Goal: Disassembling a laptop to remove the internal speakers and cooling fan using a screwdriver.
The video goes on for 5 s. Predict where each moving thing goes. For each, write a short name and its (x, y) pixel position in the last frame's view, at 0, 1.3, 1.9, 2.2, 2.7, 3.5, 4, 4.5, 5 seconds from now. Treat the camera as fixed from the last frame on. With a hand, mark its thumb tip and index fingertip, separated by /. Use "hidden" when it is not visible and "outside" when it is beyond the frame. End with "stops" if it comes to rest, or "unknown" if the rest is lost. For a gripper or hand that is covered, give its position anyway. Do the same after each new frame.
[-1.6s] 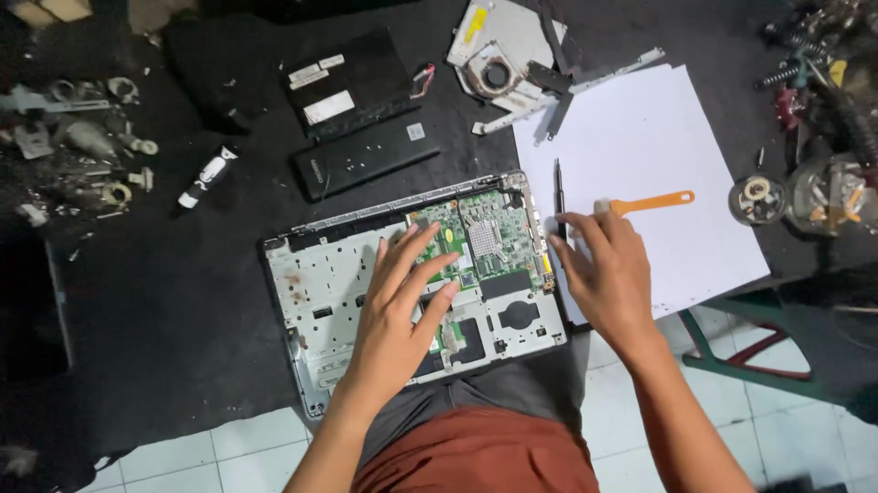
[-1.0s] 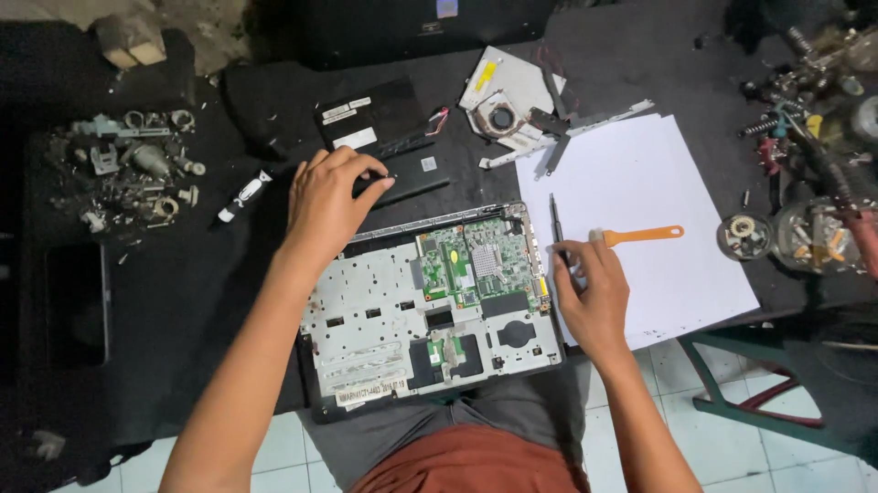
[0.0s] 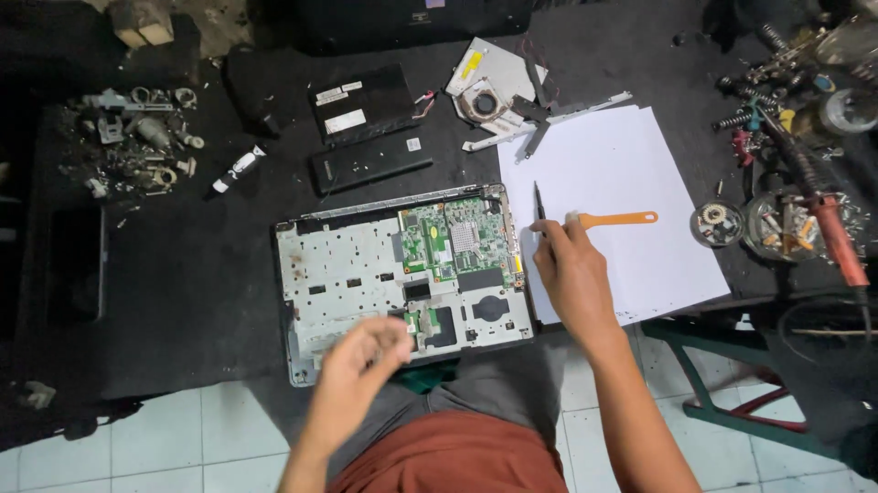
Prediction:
black screwdriver: (542, 216) (562, 369) (520, 349) (518, 347) (526, 367) (576, 272) (515, 230) (501, 236) (493, 234)
left hand: (405, 352)/(410, 334) (455, 345)/(456, 337) (454, 335)/(459, 325) (451, 332)/(455, 328) (465, 334)/(471, 329) (439, 310)/(450, 285) (452, 293)/(462, 233) stops
right hand: (542, 245)/(535, 229) (566, 373)/(646, 391) (514, 369)/(601, 374) (505, 366)/(597, 362) (507, 382)/(611, 413) (546, 265)/(639, 275) (501, 240)/(537, 219) (491, 246)/(515, 224) (489, 249)/(508, 220)

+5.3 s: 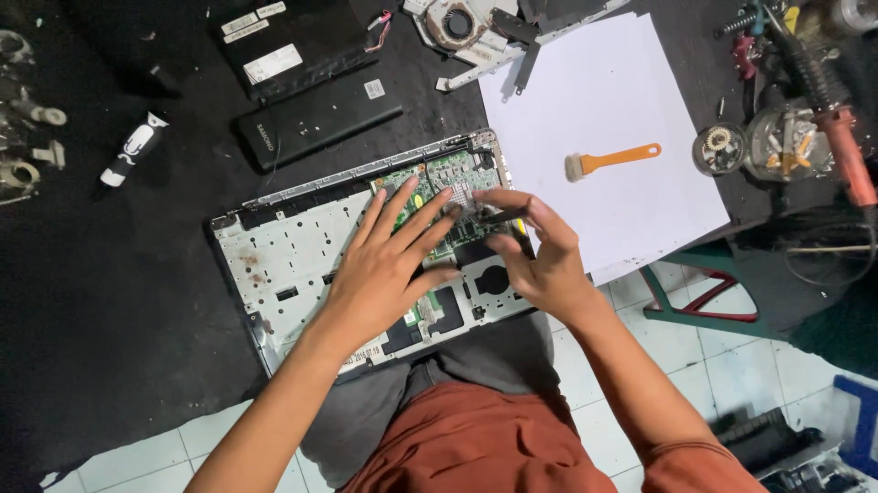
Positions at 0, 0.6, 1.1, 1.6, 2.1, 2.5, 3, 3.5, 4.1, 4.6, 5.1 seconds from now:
black screwdriver: (502, 216) (505, 218) (505, 217) (504, 215) (502, 217) (504, 218) (433, 77) (309, 50) (305, 46) (555, 143) (646, 232)
left hand: (462, 279)/(455, 214) (459, 276)/(462, 205) (459, 276)/(458, 208) (459, 274)/(460, 203) (458, 271)/(461, 204) (456, 271)/(460, 204) (453, 271)/(455, 209) (450, 271)/(448, 213) (450, 272)/(448, 216) (430, 244)/(424, 239) (532, 292)/(534, 267)
right hand: (496, 235)/(530, 206) (501, 230)/(530, 214) (495, 243)/(539, 211) (487, 237)/(537, 209) (502, 226)/(527, 216) (496, 227)/(534, 215) (403, 103)/(476, 23) (295, 85)/outside (292, 82)/outside (507, 161)/(628, 87) (584, 239)/(739, 193)

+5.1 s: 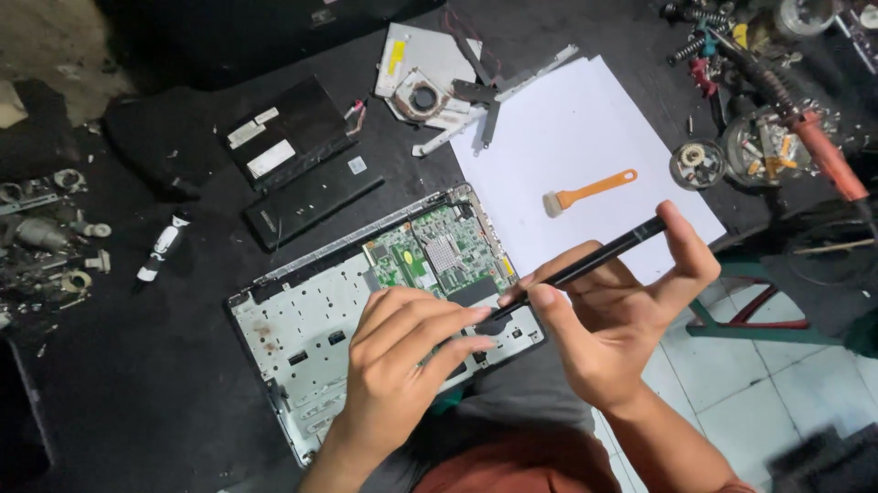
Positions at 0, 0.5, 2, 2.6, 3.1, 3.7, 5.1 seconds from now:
black screwdriver: (583, 266) (595, 320) (434, 211) (418, 233) (411, 221) stops
left hand: (493, 333)/(486, 310) (476, 324)/(476, 317) (465, 342)/(437, 268) stops
right hand: (533, 278)/(654, 221) (537, 323)/(691, 307) (426, 227)/(451, 194) (432, 237)/(420, 225) (410, 242)/(413, 197) (428, 240)/(427, 213) (426, 234)/(412, 214)

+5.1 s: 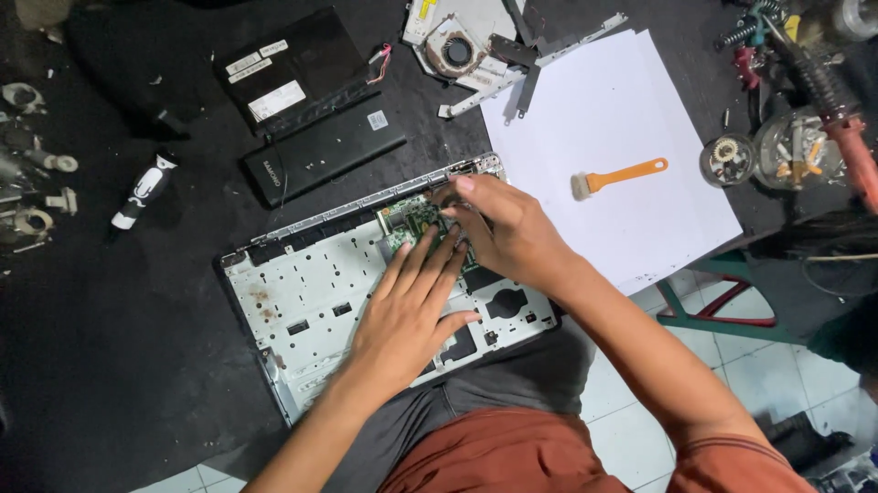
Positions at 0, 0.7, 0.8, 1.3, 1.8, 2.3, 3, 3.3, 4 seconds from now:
black screwdriver: (451, 196) (457, 197) (459, 199) (583, 174) (561, 189) (558, 188) (559, 187) (552, 191) (539, 211)
left hand: (480, 319)/(463, 248) (480, 317)/(462, 246) (482, 317)/(463, 247) (462, 316)/(469, 274) (399, 271)/(405, 254) (404, 275)/(400, 258) (460, 277)/(460, 190) (452, 285)/(457, 219) (371, 340)/(361, 295)
right hand: (455, 206)/(460, 184) (462, 203)/(471, 189) (462, 203)/(474, 185) (579, 202)/(655, 139) (568, 212)/(603, 160) (565, 212)/(594, 164) (563, 211)/(590, 164) (553, 216)/(562, 177) (525, 80)/(542, 43)

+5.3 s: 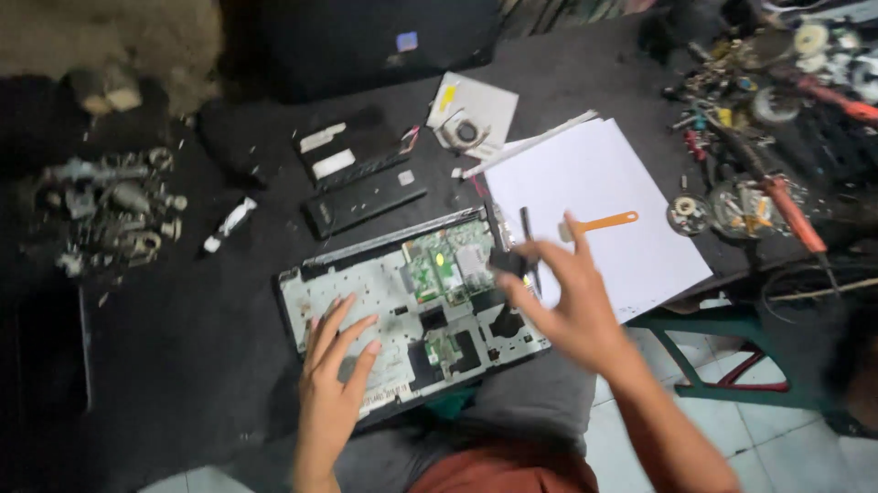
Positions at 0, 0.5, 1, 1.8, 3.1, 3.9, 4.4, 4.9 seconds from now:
black laptop speaker with wire: (508, 262) (414, 393) (544, 334) (587, 324) hidden hidden (510, 334) (571, 353)
black laptop speaker with wire: hidden (405, 350) (369, 393) (359, 418) (336, 421) (333, 424) (330, 417) (330, 417)
left hand: (375, 346)/(380, 318) (396, 381)/(409, 379) (359, 410)/(369, 385) (354, 435)/(364, 412) (318, 396)/(310, 357) (313, 398)/(305, 362) (436, 367)/(443, 333) (545, 351)/(534, 339)
right hand: (502, 282)/(516, 259) (412, 410)/(415, 385) (525, 343)/(524, 314) (578, 329)/(576, 309) (388, 404)/(385, 390) (380, 409)/(378, 403) (520, 325)/(514, 331) (570, 353)/(572, 352)

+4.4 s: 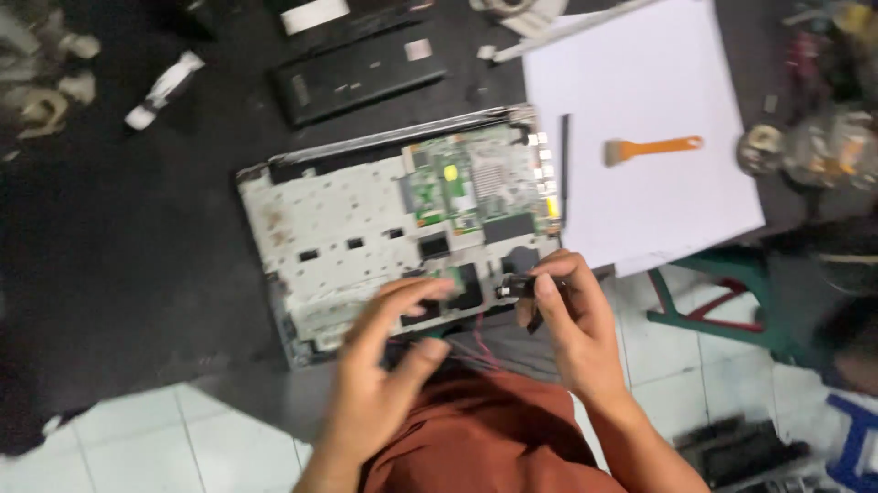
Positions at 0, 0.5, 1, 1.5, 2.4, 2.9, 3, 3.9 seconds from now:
black laptop speaker with wire: (528, 289) (601, 322) (586, 309) (602, 305) (572, 252) (565, 253) stops
left hand: (439, 337)/(448, 285) (571, 317)/(560, 302) (553, 295)/(552, 305) (574, 293)/(569, 305) (540, 265)/(534, 264) stops
right hand: (543, 280)/(533, 284) (599, 320)/(599, 318) (565, 318)/(575, 294) (595, 304)/(587, 293) (564, 245)/(566, 240) (560, 247)/(559, 240) (560, 247)/(559, 240) (560, 240)/(557, 236)

